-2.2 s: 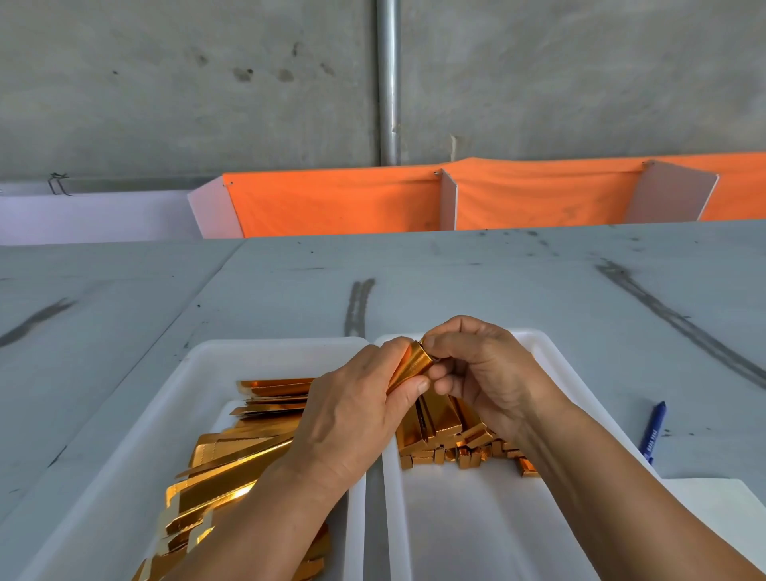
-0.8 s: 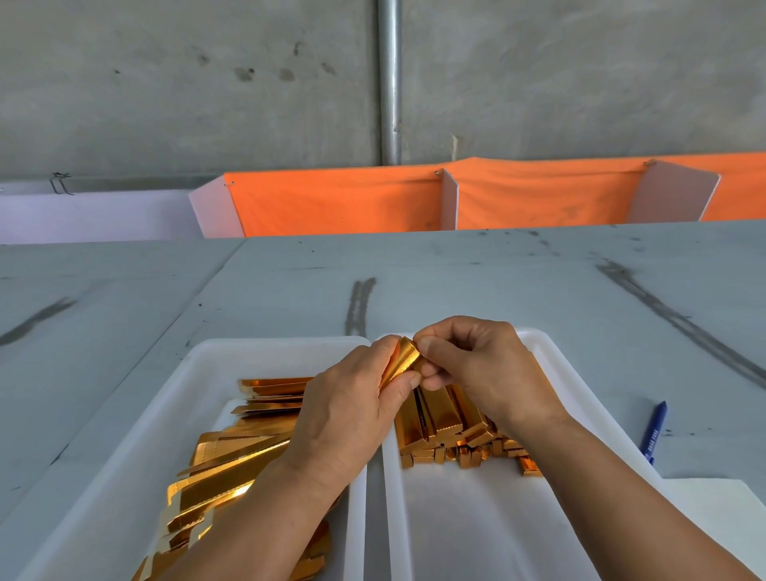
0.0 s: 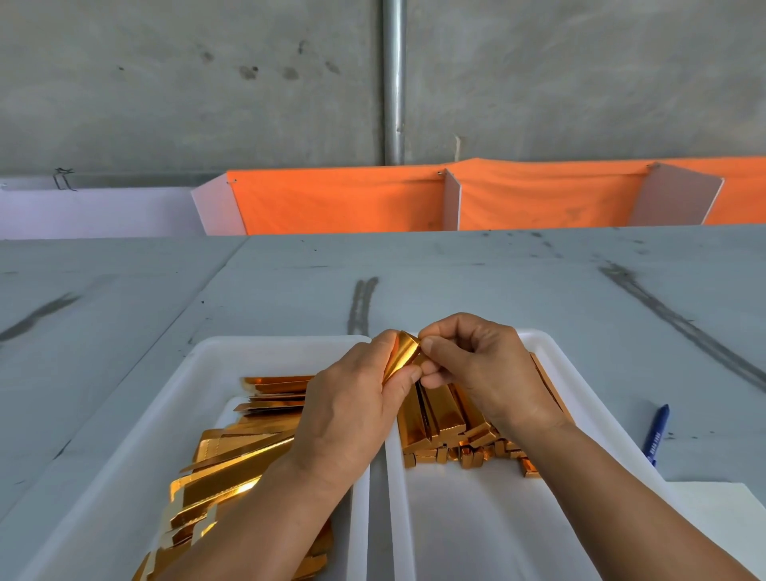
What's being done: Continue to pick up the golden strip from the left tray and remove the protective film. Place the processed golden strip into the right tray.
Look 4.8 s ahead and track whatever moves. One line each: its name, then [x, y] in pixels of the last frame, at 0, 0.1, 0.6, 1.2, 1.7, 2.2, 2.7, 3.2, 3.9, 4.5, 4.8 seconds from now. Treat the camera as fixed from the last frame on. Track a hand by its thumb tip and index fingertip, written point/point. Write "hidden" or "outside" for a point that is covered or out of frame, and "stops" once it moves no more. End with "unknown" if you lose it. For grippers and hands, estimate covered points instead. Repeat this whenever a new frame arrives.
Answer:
golden foil strip box: [401, 356] [402, 356] [404, 355] [406, 360] [439, 410] stops
golden foil strip box: hidden hidden hidden hidden [304, 440] [313, 406] [392, 377] [401, 337] [394, 351] [393, 352] [396, 357]
left hand: [423, 366]/[406, 324] [424, 365]/[406, 317] [423, 365]/[402, 312] [404, 353]/[404, 315] [325, 416]/[314, 382] [313, 358]/[324, 360] [374, 352]/[389, 328] [410, 375]/[383, 295] [421, 363]/[400, 352] [422, 360]/[395, 362] [422, 365]/[396, 361]
right hand: [423, 339]/[418, 339] [424, 341]/[418, 340] [418, 343]/[411, 348] [415, 339]/[413, 344] [453, 327]/[445, 302] [438, 333]/[436, 309] [417, 340]/[412, 355] [443, 314]/[435, 319] [436, 329]/[430, 315] [417, 333]/[410, 328] [416, 342]/[408, 348]

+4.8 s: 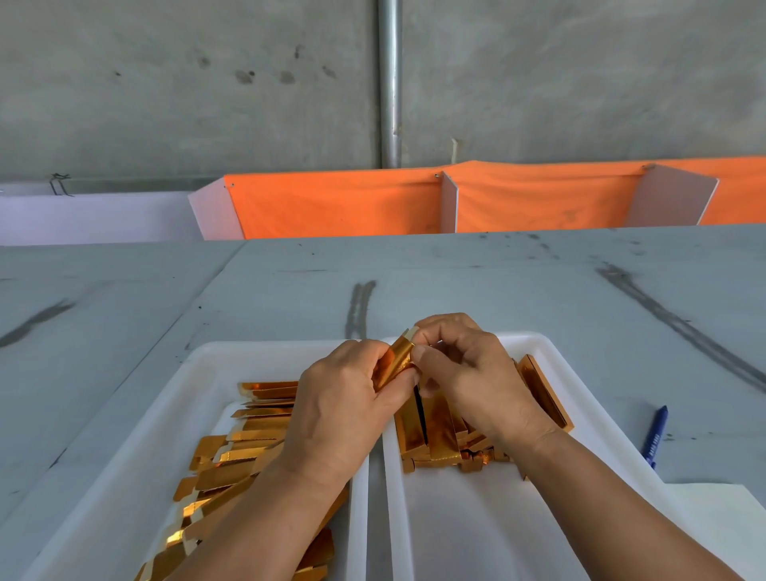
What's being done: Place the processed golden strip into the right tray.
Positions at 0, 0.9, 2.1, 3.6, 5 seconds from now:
golden foil strip box: [394, 362] [410, 360] [408, 355] [411, 361] [419, 365]
left hand: [420, 369]/[394, 366] [435, 375]/[416, 340] [426, 374]/[404, 343] [424, 369]/[405, 332] [434, 379]/[417, 338]
right hand: [414, 347]/[406, 352] [434, 327]/[424, 322] [440, 315]/[424, 322] [421, 333]/[418, 337] [425, 349]/[427, 351]

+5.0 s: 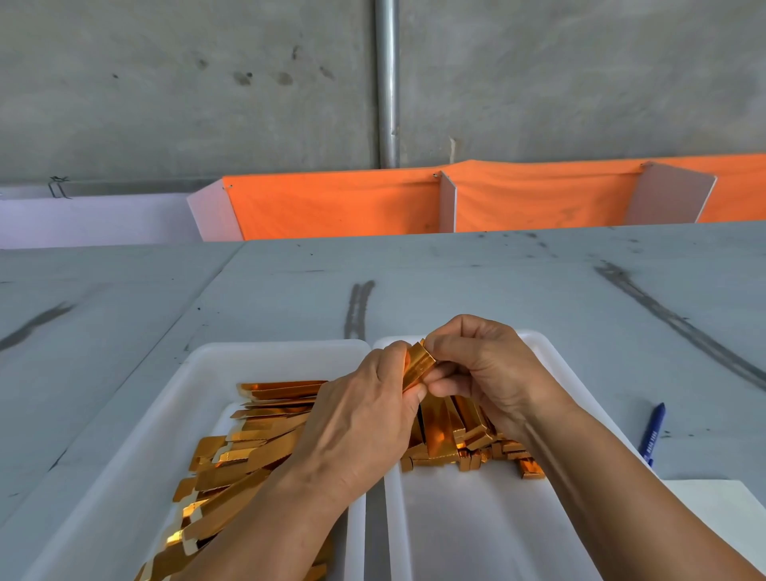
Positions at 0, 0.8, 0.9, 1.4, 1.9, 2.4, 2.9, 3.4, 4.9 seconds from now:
golden foil strip box: [416, 364] [406, 359] [406, 360] [405, 366] [400, 361] [408, 370] [395, 335] [385, 338] [392, 359]
left hand: [430, 377]/[414, 338] [421, 373]/[402, 330] [420, 373]/[403, 327] [421, 377]/[409, 335] [413, 370]/[394, 330] [421, 372]/[408, 331] [405, 374]/[368, 288] [401, 345]/[397, 316] [416, 374]/[392, 360]
right hand: [422, 348]/[424, 350] [425, 348]/[411, 340] [424, 347]/[410, 340] [426, 355]/[412, 350] [422, 359]/[399, 345] [411, 350]/[412, 357] [446, 323]/[439, 331] [410, 355]/[411, 368] [406, 344]/[399, 350]

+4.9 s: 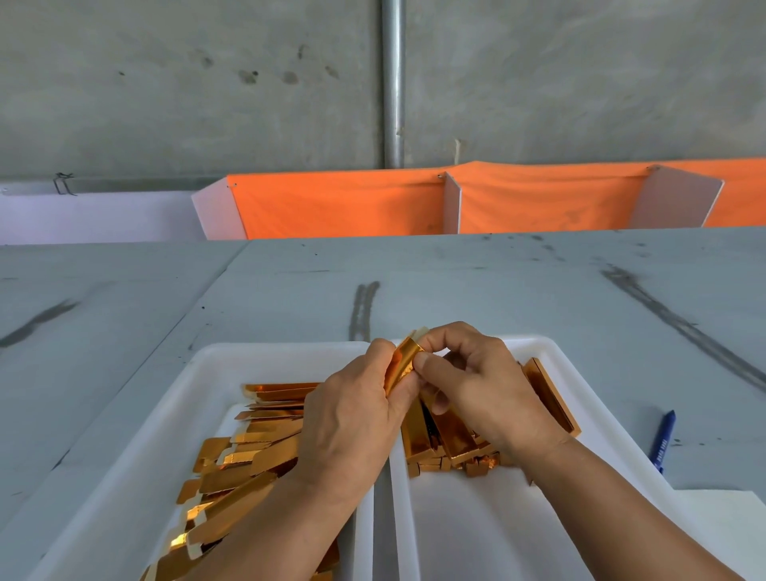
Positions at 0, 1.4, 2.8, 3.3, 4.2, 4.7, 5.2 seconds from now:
golden foil strip box: [401, 363] [398, 359] [415, 366] [413, 364] [419, 368] stops
left hand: [427, 379]/[401, 364] [428, 371]/[397, 369] [449, 387]/[412, 377] [447, 382]/[412, 373] [453, 388]/[417, 375] [448, 387]/[412, 373] [448, 388]/[415, 366]
right hand: [415, 348]/[408, 354] [421, 342]/[402, 334] [427, 338]/[422, 350] [427, 334]/[418, 349] [426, 341]/[429, 350] [428, 343]/[425, 351] [430, 349]/[428, 355]

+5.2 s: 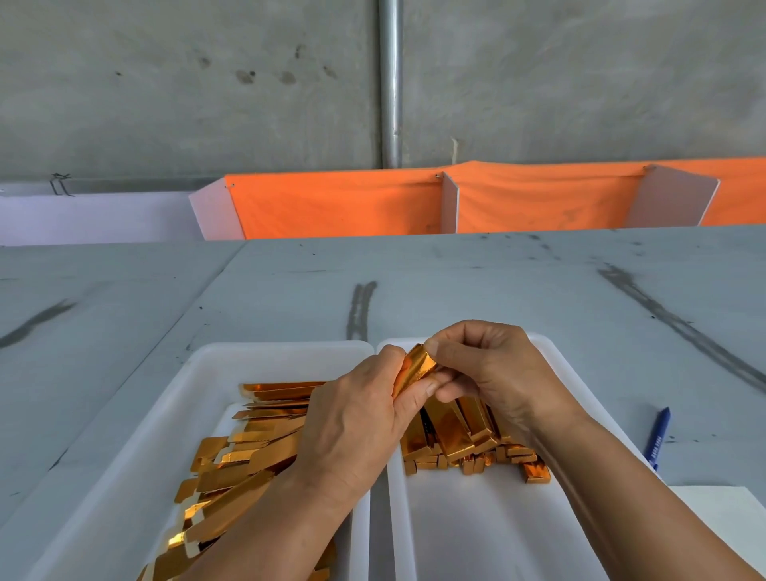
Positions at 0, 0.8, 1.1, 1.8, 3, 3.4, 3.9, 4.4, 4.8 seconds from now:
left hand: [443, 386]/[411, 364] [435, 380]/[404, 372] [430, 379]/[402, 369] [431, 381]/[403, 370] [439, 380]/[413, 366] [431, 370]/[415, 331] [425, 367]/[412, 341] [417, 360]/[418, 334] [405, 351]/[419, 324]
right hand: [425, 347]/[423, 354] [426, 346]/[417, 350] [426, 348]/[414, 345] [424, 347]/[409, 347] [422, 339]/[407, 339] [422, 339]/[410, 346] [411, 346]/[408, 356] [428, 331]/[421, 340] [437, 326]/[429, 332]

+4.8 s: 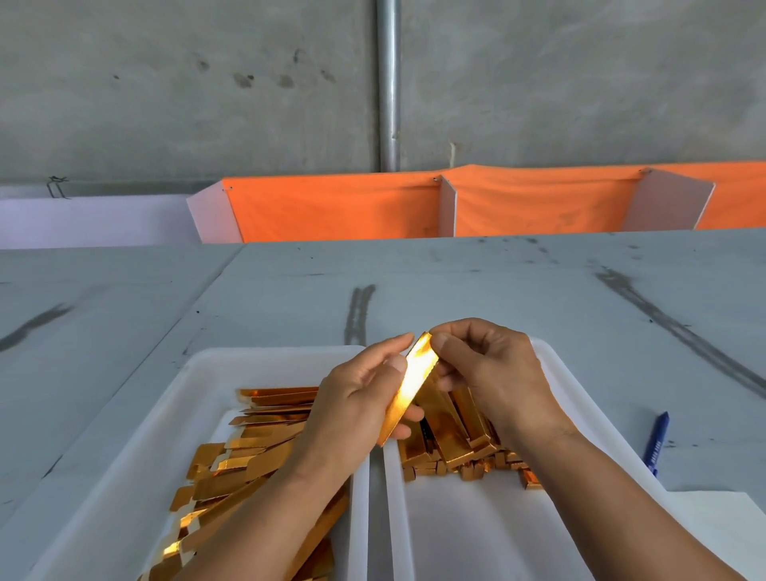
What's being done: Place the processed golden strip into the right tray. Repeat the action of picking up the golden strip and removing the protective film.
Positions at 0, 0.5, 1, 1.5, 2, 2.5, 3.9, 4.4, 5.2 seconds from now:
golden foil strip box: [408, 386] [406, 373] [392, 376] [425, 387] [428, 398] stops
golden foil strip box: hidden hidden hidden hidden [335, 420] [309, 441] [394, 359] [395, 362] [403, 366]
left hand: [403, 357]/[417, 329] [390, 365]/[395, 346] [377, 362]/[376, 368] [460, 432]/[435, 364] [328, 426]/[346, 374] [332, 380]/[323, 384] [416, 376]/[388, 364] [421, 374]/[391, 374] [425, 384]/[395, 374]
right hand: [436, 331]/[427, 337] [460, 319]/[446, 312] [424, 405]/[425, 372] [441, 357]/[447, 345] [444, 351]/[439, 329] [438, 351]/[430, 336] [426, 346]/[422, 346] [416, 345]/[409, 344] [416, 357]/[414, 370]

